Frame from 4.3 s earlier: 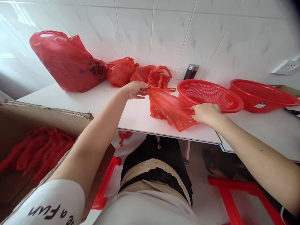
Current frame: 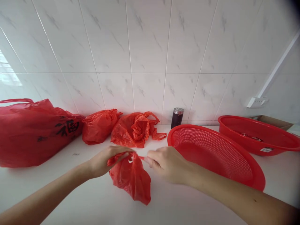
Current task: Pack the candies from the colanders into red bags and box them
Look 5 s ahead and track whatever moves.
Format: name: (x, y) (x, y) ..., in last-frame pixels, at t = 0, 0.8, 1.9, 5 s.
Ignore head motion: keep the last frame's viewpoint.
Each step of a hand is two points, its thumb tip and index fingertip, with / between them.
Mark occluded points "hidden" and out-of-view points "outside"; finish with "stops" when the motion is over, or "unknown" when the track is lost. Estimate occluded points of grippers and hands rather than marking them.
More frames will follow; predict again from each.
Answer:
small red plastic bag: (132, 176) (124, 205) (132, 174) (53, 185)
red plastic colander: (259, 135) (259, 135) (259, 135) (228, 156)
handful of wrapped candies: (252, 137) (252, 137) (252, 137) (222, 147)
right hand: (149, 159)/(158, 168) (134, 197)/(133, 177) (153, 175)/(157, 178) (290, 172)/(290, 174)

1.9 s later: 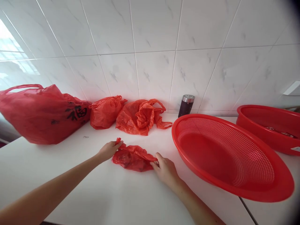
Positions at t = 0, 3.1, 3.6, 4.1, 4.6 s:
small red plastic bag: (135, 158) (65, 161) stops
small red plastic bag: hidden hidden hidden (146, 107) (162, 117)
red plastic colander: (272, 128) (244, 153) (225, 148) (213, 144) (213, 144)
handful of wrapped candies: (280, 132) (239, 142) (228, 148) (220, 152) (220, 152)
small red wrapped candy: hidden (254, 167) (229, 167) (213, 167) (213, 167)
right hand: (153, 163)/(157, 165) outside unknown

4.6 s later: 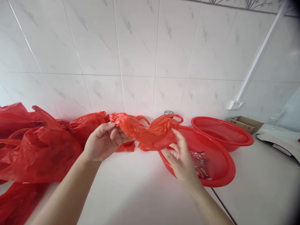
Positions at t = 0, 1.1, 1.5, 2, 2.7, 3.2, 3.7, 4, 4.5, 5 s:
small red plastic bag: (149, 133) (140, 160) (143, 158) (143, 158) (143, 158) (142, 158) (141, 158) (141, 158) (144, 155) (165, 165)
stuffed orange-red plastic bag: (88, 126) (92, 127) (118, 130) (118, 130) (118, 130) (118, 130) (118, 130) (116, 126) (119, 129) (119, 129)
full knotted red plastic bag: (42, 153) (42, 153) (42, 153) (51, 152) (73, 136) (74, 137) (80, 129) (83, 129) stops
left hand: (117, 122)/(111, 139) (99, 131)/(93, 128) (120, 130)/(117, 123) (28, 160)/(56, 130) (97, 126)/(92, 115) (75, 150)/(71, 128) (98, 135)/(96, 123) (123, 138)/(126, 133) (128, 156)/(130, 148) (124, 149)/(133, 141)
right hand: (164, 148)/(170, 130) (142, 172)/(142, 172) (142, 172)/(142, 173) (141, 175)/(140, 177) (141, 174)/(141, 176) (140, 174)/(141, 176) (141, 174)/(140, 176) (143, 176)/(139, 178) (153, 174)/(149, 174) (204, 155)/(201, 147)

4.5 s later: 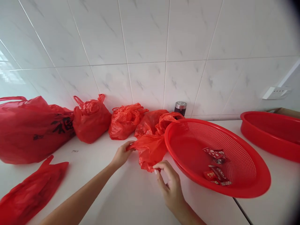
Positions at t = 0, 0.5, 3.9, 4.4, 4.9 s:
small red plastic bag: (151, 150) (174, 166) hidden (162, 209) hidden
handful of wrapped candies: (217, 164) (217, 164) (217, 164) (223, 168) (207, 147)
left hand: (135, 149)/(138, 141) (128, 144)/(139, 136) unknown
right hand: (159, 172)/(156, 172) (231, 164)/(227, 152) (201, 163)/(194, 154) (209, 159)/(209, 154) (206, 153)/(197, 139)

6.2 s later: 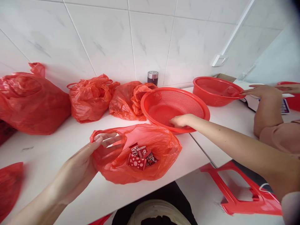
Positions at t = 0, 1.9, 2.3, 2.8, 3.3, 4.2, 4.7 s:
small red plastic bag: (138, 153) (103, 151) (90, 150) (85, 158) (116, 138) (107, 158) (119, 156)
right hand: (171, 130)/(174, 128) (153, 80)/(160, 83) (34, 41)/(64, 41) (87, 116)/(105, 114) (115, 98)/(106, 97) (144, 137)/(152, 145) (129, 157)/(123, 146)

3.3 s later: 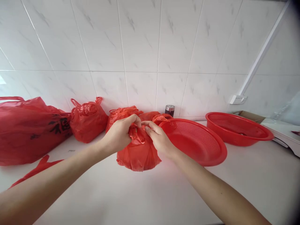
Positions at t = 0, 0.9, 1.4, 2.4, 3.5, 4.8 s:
small red plastic bag: (139, 151) (127, 169) (133, 173) (137, 161) (135, 162) (47, 183)
left hand: (130, 135)/(139, 130) (102, 145)/(104, 148) (137, 148)/(135, 149) (132, 143)/(128, 151) (134, 158)/(136, 148) (42, 168)/(26, 173)
right hand: (144, 125)/(138, 123) (158, 157)/(164, 167) (141, 177)/(138, 165) (154, 163)/(148, 162) (147, 162)/(146, 153) (148, 160)/(148, 158)

